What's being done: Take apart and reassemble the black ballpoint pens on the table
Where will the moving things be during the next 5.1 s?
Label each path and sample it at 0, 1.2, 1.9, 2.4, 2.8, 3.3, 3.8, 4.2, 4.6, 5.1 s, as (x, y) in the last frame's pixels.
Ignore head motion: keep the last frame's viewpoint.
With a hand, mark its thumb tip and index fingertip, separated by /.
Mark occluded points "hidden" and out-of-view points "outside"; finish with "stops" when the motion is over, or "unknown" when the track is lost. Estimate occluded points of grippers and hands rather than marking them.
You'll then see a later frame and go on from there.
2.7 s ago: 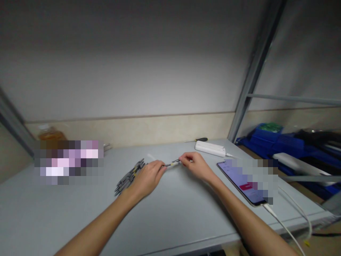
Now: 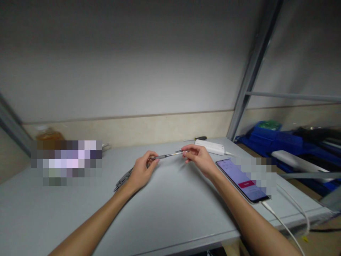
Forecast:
black ballpoint pen: (170, 155) (169, 152) (170, 156) (169, 155) (169, 155) (168, 155) (168, 157) (169, 159) (170, 160) (178, 155)
left hand: (159, 160)/(158, 157) (149, 151)/(148, 164) (158, 158)/(156, 159) (159, 158)/(155, 157) (157, 157)/(154, 157) (158, 157)/(155, 159) (158, 157)/(155, 161) (159, 159)/(156, 162) (156, 161)/(156, 165) (167, 169)/(167, 161)
right hand: (181, 153)/(181, 150) (187, 148)/(186, 144) (180, 150)/(181, 161) (180, 152)/(180, 159) (181, 153)/(179, 152) (180, 152)/(179, 151) (178, 153)/(178, 158) (179, 156)/(180, 162) (181, 157)/(185, 162) (189, 142)/(188, 146)

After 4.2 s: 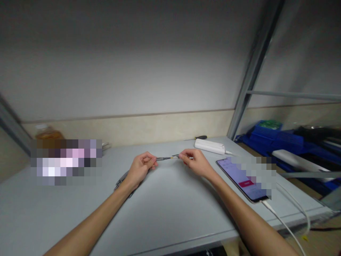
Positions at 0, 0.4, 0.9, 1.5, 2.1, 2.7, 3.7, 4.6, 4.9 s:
black ballpoint pen: (169, 158) (170, 159) (178, 153) (190, 162) (194, 166) (194, 166) (194, 168) (204, 177) (203, 177)
left hand: (159, 158)/(155, 161) (156, 160)/(156, 163) (167, 168)/(167, 160) (164, 164)/(164, 160) (164, 165)/(164, 165) (164, 168)/(163, 170) (161, 168)/(162, 170) (150, 169)/(154, 168) (147, 169)/(154, 167)
right hand: (179, 155)/(180, 161) (181, 156)/(185, 161) (189, 141)/(189, 145) (192, 139)/(194, 141) (191, 140)/(193, 143) (190, 140)/(191, 141) (191, 140)/(192, 143) (195, 162)/(194, 156) (198, 164)/(195, 160)

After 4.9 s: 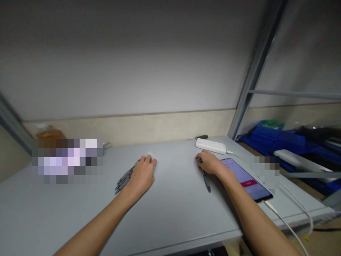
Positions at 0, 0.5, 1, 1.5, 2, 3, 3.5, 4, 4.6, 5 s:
left hand: (148, 168)/(155, 167) (148, 169)/(154, 166) (148, 169)/(153, 165) (149, 168)/(152, 164) (148, 169)/(152, 164) (163, 174)/(169, 173) (158, 171)/(163, 171) (157, 171)/(159, 172) (160, 172)/(164, 172) (169, 172)/(176, 168)
right hand: (199, 163)/(196, 160) (205, 163)/(196, 157) (205, 161)/(197, 155) (207, 160)/(200, 155) (199, 158)/(195, 153) (190, 164)/(184, 160) (202, 162)/(193, 157) (207, 161)/(199, 154) (201, 158)/(197, 153) (176, 167)/(181, 176)

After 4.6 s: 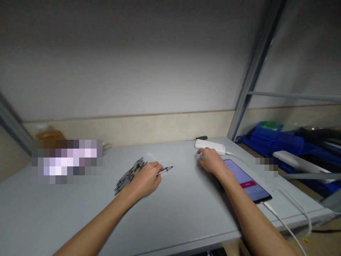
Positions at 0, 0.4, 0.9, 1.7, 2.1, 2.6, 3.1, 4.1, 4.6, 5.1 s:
black ballpoint pen: (161, 172) (169, 171) (168, 165) (168, 165) (169, 164) (169, 165) (172, 156) (172, 152) stops
left hand: (160, 173)/(164, 173) (169, 173)/(176, 169) (164, 166)/(160, 169) (162, 165)/(160, 172) (163, 164)/(162, 171) (164, 165)/(165, 169) (162, 162)/(162, 158) (153, 153)/(152, 163) stops
right hand: (200, 159)/(197, 154) (176, 168)/(181, 177) (179, 163)/(181, 175) (177, 164)/(180, 169) (178, 159)/(180, 168) (178, 164)/(179, 166) (183, 157)/(181, 153) (188, 152)/(186, 147) stops

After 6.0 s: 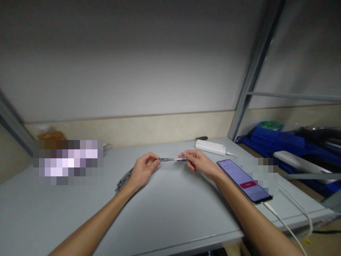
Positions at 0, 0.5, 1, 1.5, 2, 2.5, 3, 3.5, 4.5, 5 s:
black ballpoint pen: (172, 159) (172, 158) (171, 158) (171, 157) (171, 159) (174, 158) (171, 157) (173, 160) (188, 161) (192, 164)
left hand: (160, 161)/(159, 160) (160, 160)/(158, 159) (160, 159)/(158, 159) (160, 158)/(157, 161) (161, 159)/(157, 164) (161, 162)/(159, 163) (161, 160)/(157, 161) (156, 162)/(159, 164) (167, 170)/(168, 169) (166, 169)/(166, 172)
right hand: (182, 153)/(183, 164) (181, 153)/(183, 164) (181, 156)/(182, 161) (181, 158)/(180, 155) (180, 156)/(184, 166) (184, 149)/(190, 163) (182, 153)/(182, 155) (184, 157)/(188, 162) (191, 143)/(193, 139) (192, 144)/(193, 139)

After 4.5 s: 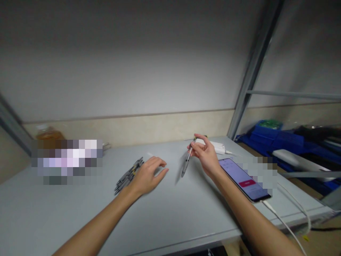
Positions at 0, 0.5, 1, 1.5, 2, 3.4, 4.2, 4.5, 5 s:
black ballpoint pen: (187, 161) (191, 163) (194, 165) (197, 165) (196, 167) (196, 178) (204, 179) (205, 178) (207, 176)
left hand: (166, 170)/(167, 169) (165, 168)/(165, 171) (165, 169)/(165, 173) (164, 170)/(165, 174) (163, 169)/(163, 173) (163, 169)/(163, 173) (152, 167)/(153, 166) stops
right hand: (190, 142)/(192, 138) (191, 143)/(192, 138) (192, 142)/(191, 138) (193, 142)/(192, 139) (188, 147)/(187, 143) (188, 167)/(188, 164) (195, 165)/(195, 161) (199, 165)/(196, 159) (201, 164)/(196, 158)

